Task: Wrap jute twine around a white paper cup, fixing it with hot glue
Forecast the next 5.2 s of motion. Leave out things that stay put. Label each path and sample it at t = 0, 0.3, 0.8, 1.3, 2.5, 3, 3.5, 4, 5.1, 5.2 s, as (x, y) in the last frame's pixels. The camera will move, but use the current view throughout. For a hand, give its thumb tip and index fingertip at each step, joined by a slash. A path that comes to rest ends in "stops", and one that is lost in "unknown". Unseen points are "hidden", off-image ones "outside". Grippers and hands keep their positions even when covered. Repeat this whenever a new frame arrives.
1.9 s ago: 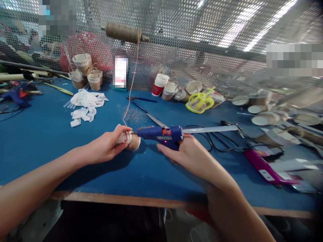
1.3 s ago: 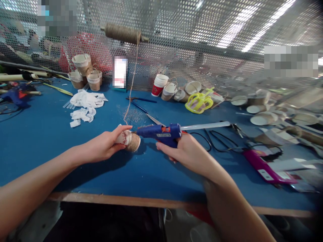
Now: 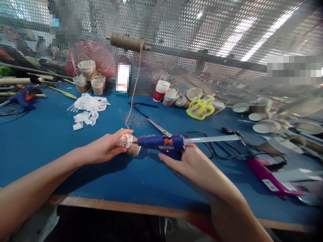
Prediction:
twine-wrapped white paper cup: (129, 144) (129, 143) (130, 144) (130, 144) (136, 147) (135, 151) (137, 151) (137, 151) (129, 143) (130, 144)
blue hot glue gun: (166, 143) (165, 144) (165, 140) (163, 136) (176, 127) stops
jute twine strand: (132, 101) (132, 101) (132, 101) (132, 101) (135, 99) (140, 103) (140, 104) (140, 103) (133, 95) (133, 95)
left hand: (125, 148)/(134, 132) (125, 148)/(133, 132) (124, 148)/(134, 132) (125, 148)/(134, 128) (132, 149)/(134, 124) (132, 151)/(133, 126) (132, 155)/(134, 127) (130, 156)/(134, 128) (129, 145)/(133, 132) (129, 143)/(133, 134)
right hand: (159, 154)/(170, 161) (159, 154)/(174, 164) (158, 149)/(174, 164) (156, 146)/(159, 151) (137, 125)/(131, 136) (142, 133)/(143, 134) (141, 133)/(143, 135) (139, 136)/(140, 137) (132, 149)/(132, 133) (132, 150)/(133, 133)

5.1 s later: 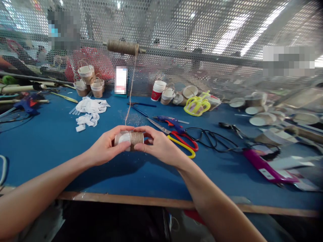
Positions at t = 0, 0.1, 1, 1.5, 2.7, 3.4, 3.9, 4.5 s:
blue hot glue gun: (173, 124) (173, 124) (173, 124) (173, 122) (165, 140) (161, 144) (163, 142) (165, 143)
right hand: (133, 146)/(132, 131) (133, 146)/(133, 131) (134, 143)/(133, 133) (169, 116)/(170, 115) (157, 149)/(157, 147) (157, 151)/(160, 154) stops

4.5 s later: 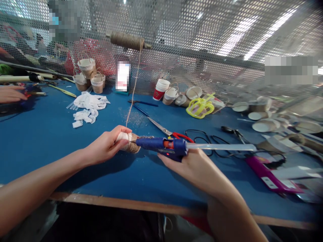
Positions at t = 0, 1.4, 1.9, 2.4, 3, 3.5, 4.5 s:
blue hot glue gun: (167, 145) (169, 145) (169, 145) (166, 140) (168, 144) (166, 148) (166, 138)
right hand: (160, 153)/(159, 153) (164, 153)/(166, 159) (164, 153)/(166, 158) (161, 147)/(169, 155) (162, 152)/(165, 156) (164, 156)/(173, 166) (159, 147)/(171, 155)

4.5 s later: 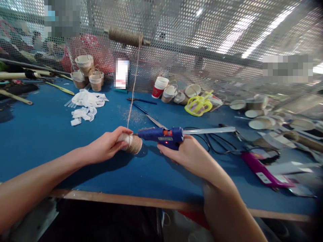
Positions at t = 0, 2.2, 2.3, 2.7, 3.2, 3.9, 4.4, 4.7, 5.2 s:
twine-wrapped white paper cup: (130, 143) (129, 140) (130, 142) (133, 148) (132, 148) (135, 149) (133, 148) (133, 145) (132, 145)
blue hot glue gun: (165, 135) (170, 123) (175, 122) stops
jute twine strand: (133, 91) (133, 91) (133, 91) (136, 88) (145, 92) (143, 92) (141, 92) stops
left hand: (127, 142)/(132, 134) (127, 138)/(127, 121) (128, 140)/(129, 121) (131, 145)/(132, 122) (130, 142)/(131, 122) (130, 150)/(135, 124) (130, 147)/(134, 123) (134, 155)/(134, 123) (133, 153)/(137, 126)
right hand: (158, 144)/(169, 152) (149, 115)/(152, 121) (133, 119)/(133, 125) (129, 129)/(128, 131) (139, 133)/(139, 135) (136, 133)/(136, 136) (138, 129)/(139, 136) stops

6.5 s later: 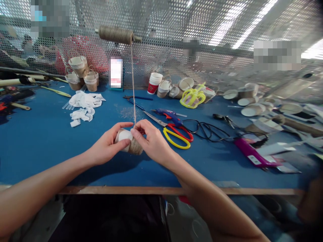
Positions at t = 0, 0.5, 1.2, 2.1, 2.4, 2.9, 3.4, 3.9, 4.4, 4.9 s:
twine-wrapped white paper cup: (130, 141) (131, 141) (128, 142) (141, 156) (141, 157) (142, 170) (131, 138) (130, 137) stops
blue hot glue gun: (171, 116) (171, 116) (171, 116) hidden hidden hidden (167, 114) (171, 102) (170, 113) (163, 130)
jute twine strand: (133, 86) (134, 86) (131, 86) (139, 94) (137, 88) (118, 113) (116, 103) stops
spool of jute twine: (116, 35) (116, 35) (116, 35) (118, 26) (119, 28) (117, 36) stops
left hand: (131, 139)/(132, 126) (131, 142)/(134, 126) (133, 139)/(131, 125) (136, 163)/(145, 139) (137, 163)/(145, 139) (136, 178)/(152, 147) (131, 143)/(130, 121) (130, 142)/(129, 120) (129, 142)/(128, 119) (129, 139)/(126, 117)
right hand: (133, 130)/(135, 135) (132, 130)/(136, 133) (131, 132)/(134, 136) (138, 96)/(132, 100) (139, 93)/(130, 90) (135, 146)/(126, 144) (168, 116)/(171, 114) (162, 117)/(163, 118) (162, 129)/(159, 128) (153, 140)/(163, 145)

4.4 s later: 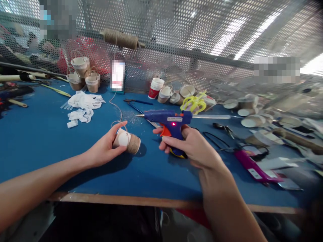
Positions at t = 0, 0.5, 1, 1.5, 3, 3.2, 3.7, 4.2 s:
blue hot glue gun: (170, 120) (161, 136) (161, 140) (161, 139) (163, 140) (163, 139) (164, 138) (164, 142)
right hand: (161, 137)/(158, 135) (151, 146)/(161, 153) (153, 149)/(155, 150) (153, 148)/(156, 149) (154, 148)/(155, 147) (155, 147)/(155, 148) (155, 147)/(157, 149) (155, 149)/(156, 149)

